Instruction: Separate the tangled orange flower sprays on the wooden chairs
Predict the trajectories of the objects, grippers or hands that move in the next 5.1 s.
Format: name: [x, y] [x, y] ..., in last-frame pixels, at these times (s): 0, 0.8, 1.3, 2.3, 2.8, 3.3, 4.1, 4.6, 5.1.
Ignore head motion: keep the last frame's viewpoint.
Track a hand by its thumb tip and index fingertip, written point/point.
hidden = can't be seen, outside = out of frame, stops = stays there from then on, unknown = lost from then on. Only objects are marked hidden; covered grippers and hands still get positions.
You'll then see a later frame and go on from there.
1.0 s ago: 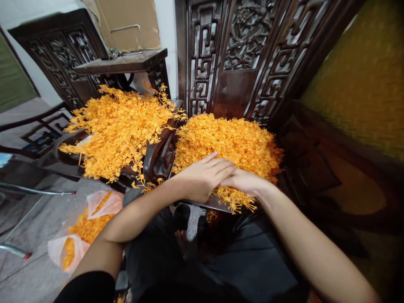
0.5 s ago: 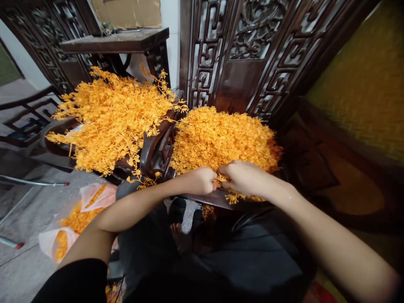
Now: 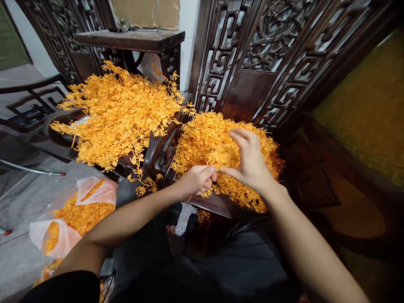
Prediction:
orange flower spray: [216, 167] [228, 196] [222, 178] [219, 172] [220, 174] [227, 181] [221, 170] [214, 169] [222, 184]
left hand: [217, 165]/[214, 180] [219, 188]/[211, 198] [215, 173]/[210, 184] [208, 171]/[204, 181] [210, 168]/[205, 180] [219, 181]/[206, 191] [218, 166]/[206, 174] [210, 163]/[202, 177] [215, 178]/[202, 190]
right hand: [221, 163]/[229, 136] [265, 132]/[266, 145] [260, 132]/[255, 129] [230, 160]/[223, 152] [276, 140]/[275, 128] [221, 184]/[211, 164] [238, 143]/[235, 153] [236, 138]/[238, 133] [269, 130]/[263, 139]

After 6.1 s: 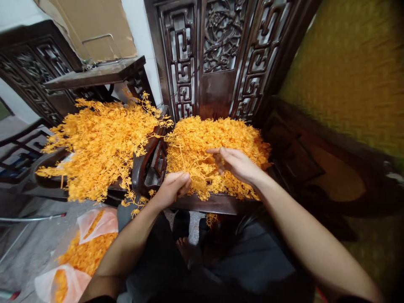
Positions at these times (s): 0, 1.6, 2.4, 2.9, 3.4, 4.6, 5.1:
orange flower spray: [196, 175] [189, 177] [187, 172] [187, 171] [197, 174] [205, 182] [202, 182]
left hand: [189, 174]/[182, 190] [184, 172]/[183, 185] [186, 166]/[185, 178] [184, 164]/[188, 173] [195, 181]/[197, 193] [197, 184]/[199, 199] [200, 189]/[196, 201]
right hand: [220, 151]/[210, 157] [244, 131]/[239, 140] [242, 131]/[241, 138] [203, 160]/[205, 143] [229, 125]/[223, 136] [207, 175]/[207, 176] [205, 181]/[208, 179]

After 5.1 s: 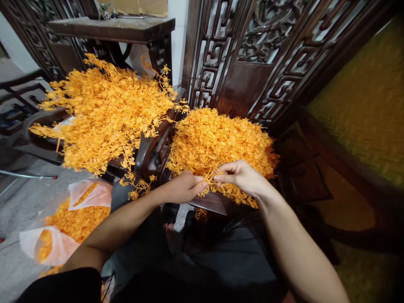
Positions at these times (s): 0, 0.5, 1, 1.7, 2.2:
orange flower spray: [210, 178] [215, 199] [213, 200] [225, 251] [225, 232]
left hand: [207, 185]/[199, 196] [209, 192]/[203, 204] [205, 192]/[198, 204] [216, 250]/[206, 252] [217, 235]/[205, 239]
right hand: [214, 178]/[215, 176] [230, 148]/[231, 135] [230, 139]/[230, 144] [231, 138]/[234, 139] [233, 138]/[239, 138]

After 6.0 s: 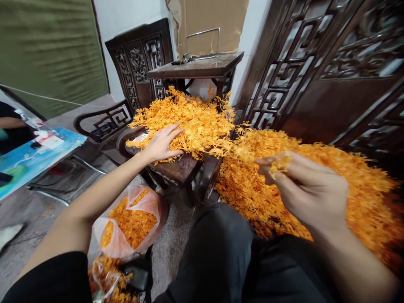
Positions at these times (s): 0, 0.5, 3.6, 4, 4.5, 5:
orange flower spray: [245, 153] [185, 154] hidden hidden hidden outside
left hand: [182, 152]/[183, 131] [177, 152]/[176, 151] unknown
right hand: [259, 172]/[255, 179] [202, 167]/[196, 155] [170, 249]/[169, 246] unknown

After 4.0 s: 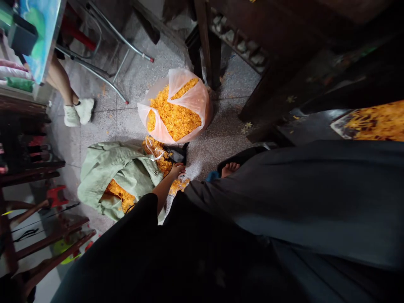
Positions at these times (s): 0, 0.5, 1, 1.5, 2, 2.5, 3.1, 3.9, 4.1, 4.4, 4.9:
left hand: [192, 166]/[191, 167] [261, 196]/[244, 164] unknown

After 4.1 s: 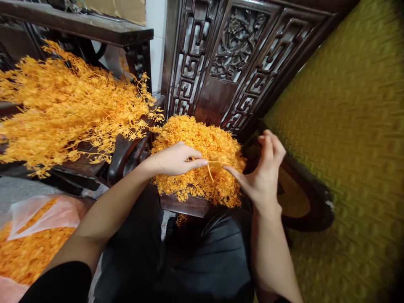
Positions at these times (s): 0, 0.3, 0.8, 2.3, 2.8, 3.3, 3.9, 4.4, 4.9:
orange flower spray: [205, 170] [214, 175] [232, 196] [208, 188] [202, 168] [222, 176] [221, 183] [230, 181] [254, 182]
left hand: [208, 164]/[193, 172] [216, 169]/[202, 177] unknown
right hand: [226, 169]/[257, 136] [218, 167]/[217, 144] [230, 192]/[224, 189] [191, 183]/[197, 188] [186, 186]/[191, 178] [209, 184]/[219, 180] [205, 184]/[214, 188] [215, 174]/[223, 187] [243, 176]/[249, 188]

